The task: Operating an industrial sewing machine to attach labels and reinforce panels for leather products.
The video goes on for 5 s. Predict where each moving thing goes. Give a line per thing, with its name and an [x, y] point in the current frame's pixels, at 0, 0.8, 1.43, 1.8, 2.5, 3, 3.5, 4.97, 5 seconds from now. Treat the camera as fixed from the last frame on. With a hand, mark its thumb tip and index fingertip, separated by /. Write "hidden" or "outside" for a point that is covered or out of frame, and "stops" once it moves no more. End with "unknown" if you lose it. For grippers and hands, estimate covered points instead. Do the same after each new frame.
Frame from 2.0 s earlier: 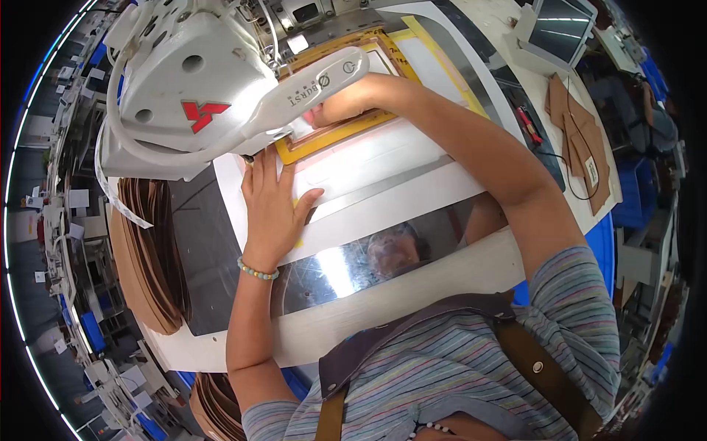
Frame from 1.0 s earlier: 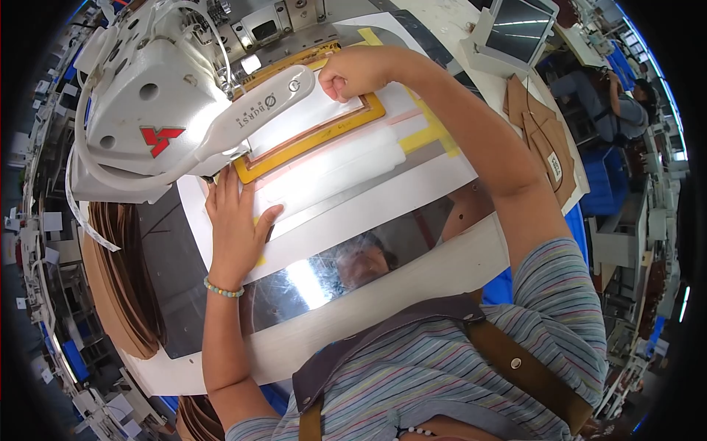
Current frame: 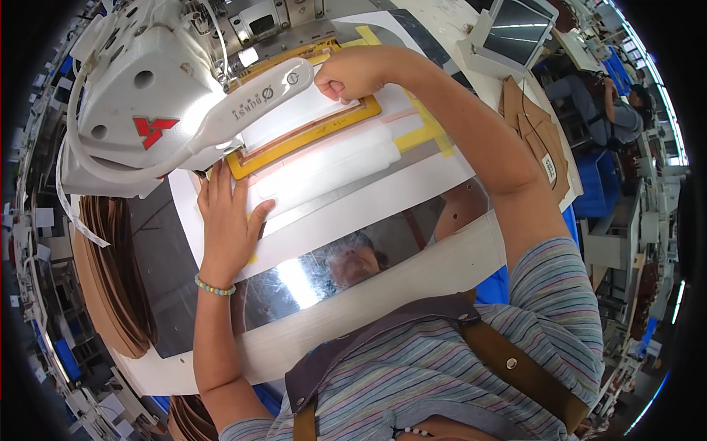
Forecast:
left hand: [270, 202]/[243, 165] [274, 198]/[245, 164] [275, 197]/[247, 162] [257, 199]/[231, 162] [163, 165]/[157, 176] stops
right hand: [353, 101]/[342, 100] [341, 88]/[345, 98] [278, 129]/[278, 138] [367, 90]/[343, 96] [513, 247]/[521, 237] [519, 243]/[521, 252] [502, 255]/[520, 245] [531, 255]/[526, 252] [536, 254]/[529, 250]

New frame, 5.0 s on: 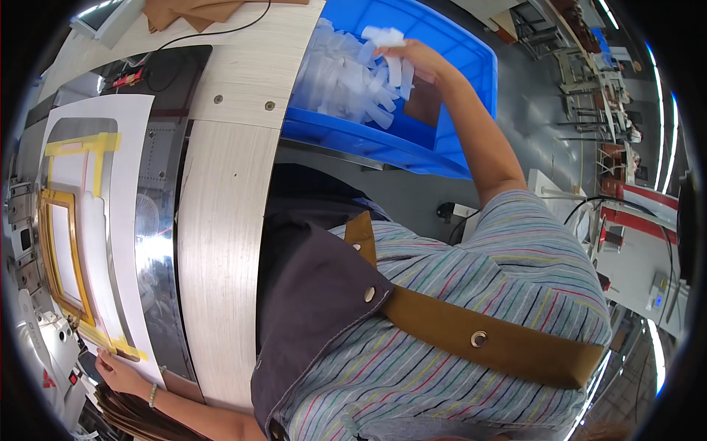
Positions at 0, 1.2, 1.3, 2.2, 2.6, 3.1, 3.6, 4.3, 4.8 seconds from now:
bunch of white reinforcement strips: [389, 51] [375, 49] [366, 63] [356, 61] [362, 41] [369, 35] [381, 21] [339, 52] [334, 49]
right hand: [380, 52]/[373, 57] [365, 45]/[355, 52] [350, 51]/[343, 55] [345, 89]/[359, 79] [357, 57]/[367, 56] [361, 45]/[354, 47] [367, 29]/[365, 27] [334, 88]/[325, 73] [330, 67]/[330, 60]

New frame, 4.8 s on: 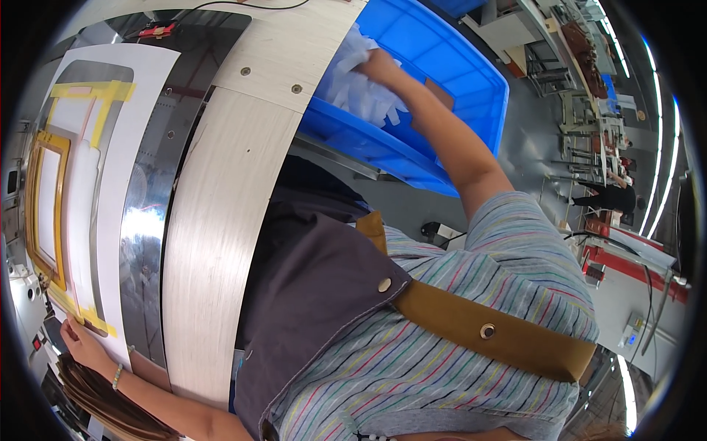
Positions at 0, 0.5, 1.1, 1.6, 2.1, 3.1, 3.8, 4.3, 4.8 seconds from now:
bunch of white reinforcement strips: [356, 53] [441, 39] [427, 75] [384, 100] [364, 109] [345, 57] [341, 27] [430, 16] [122, 222]
left hand: [68, 317]/[69, 319] [68, 315]/[69, 317] [66, 313]/[67, 317] [65, 314]/[67, 317] [65, 314]/[67, 317] [64, 313]/[66, 317] [66, 313]/[68, 318] [70, 324]/[69, 318] [119, 362]/[112, 354]
right hand: [349, 69]/[349, 63] [441, 10]/[432, 6] [423, 67]/[419, 69] [376, 107]/[382, 92] [355, 107]/[355, 112] [352, 60]/[352, 47] [310, 38]/[308, 36] outside [94, 220]/[72, 226]

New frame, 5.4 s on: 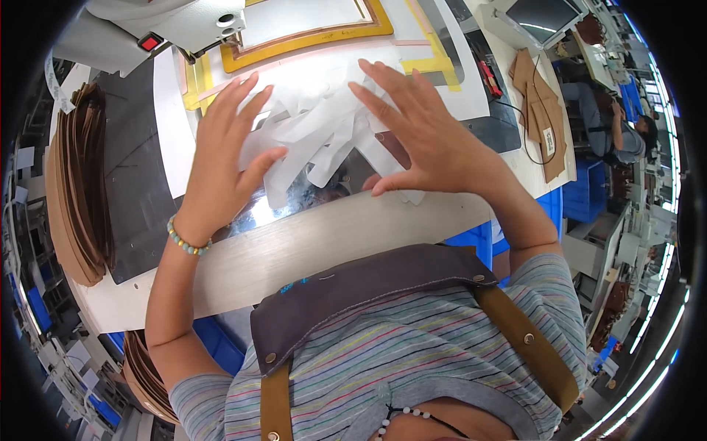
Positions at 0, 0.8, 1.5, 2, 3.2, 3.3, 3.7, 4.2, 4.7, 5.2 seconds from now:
large brown leather panel: hidden hidden [62, 195] [54, 179] [99, 184] [99, 184] [99, 184] [99, 184] [99, 184] [112, 165]
left hand: [276, 149]/[269, 89] [256, 152]/[256, 107] [58, 173]/[56, 168] [41, 177]/[45, 179] [242, 116]/[228, 81] [242, 116]/[227, 81] [237, 115]/[224, 82] [238, 116]/[225, 82] [196, 130]/[183, 89] [116, 242]/[110, 221]
right hand: [373, 189]/[353, 90] [380, 79]/[347, 51] [361, 71]/[345, 60] [422, 11]/[378, 19] [350, 17]/[342, 13] [350, 17]/[341, 16] [344, 9]/[331, 9] [279, 43]/[260, 51] [344, 7]/[330, 6] [207, 137]/[196, 135]

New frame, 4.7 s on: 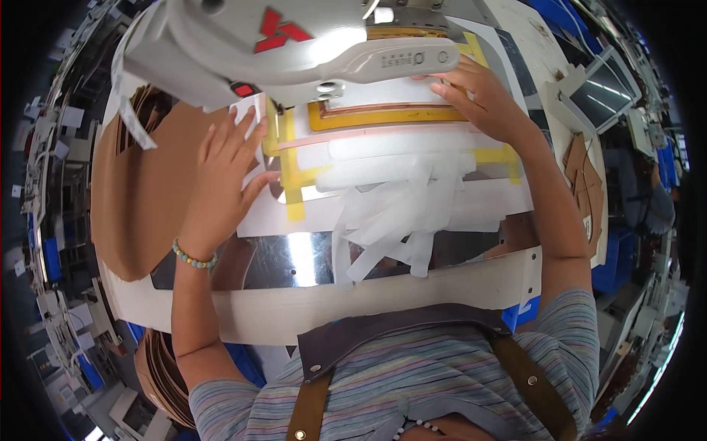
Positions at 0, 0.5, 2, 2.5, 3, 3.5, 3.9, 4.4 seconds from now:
large brown leather panel: [146, 198] [174, 180] [215, 149] [279, 126] [395, 87] [407, 88] [408, 84] [383, 91]
left hand: [271, 174]/[263, 128] [162, 249]/[159, 227] [154, 227]/[153, 221] [182, 193]/[183, 181] [279, 138]/[286, 127] [278, 165]/[280, 126] [278, 165]/[279, 128] [277, 160]/[272, 131]
right hand: [433, 85]/[417, 76] [278, 179]/[268, 175] [316, 163]/[311, 161] [399, 141]/[398, 138] [504, 120]/[503, 114] [484, 149]/[487, 116] [485, 147]/[486, 120] [496, 146]/[492, 119]

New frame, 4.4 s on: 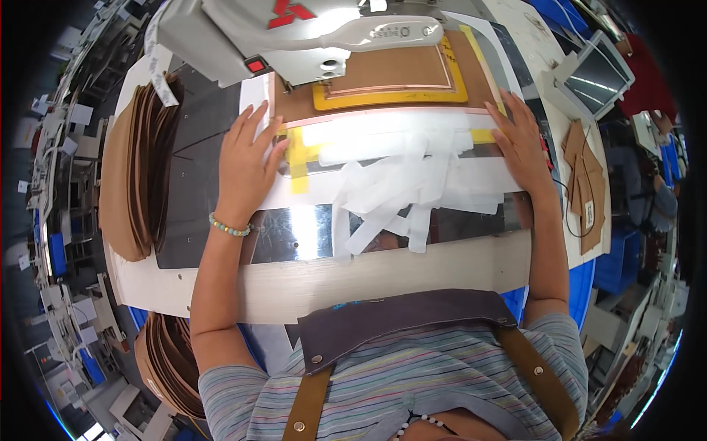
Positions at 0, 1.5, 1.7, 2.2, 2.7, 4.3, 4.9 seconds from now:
large brown leather panel: [381, 75] [400, 69] stops
small brown piece with white label: [587, 196] [580, 204] [619, 196] [398, 60] [355, 73] [350, 58] [353, 56]
left hand: [283, 142]/[279, 115] [263, 434]/[216, 438] outside [287, 382]/[283, 402] [281, 101]/[287, 81] [274, 76]/[286, 58] [258, 85]/[269, 69]
right hand: [494, 130]/[488, 105] [586, 208]/[587, 209] [626, 199]/[626, 201] [412, 45]/[407, 43] [377, 63]/[369, 65] [311, 95]/[293, 101] [316, 94]/[299, 99]

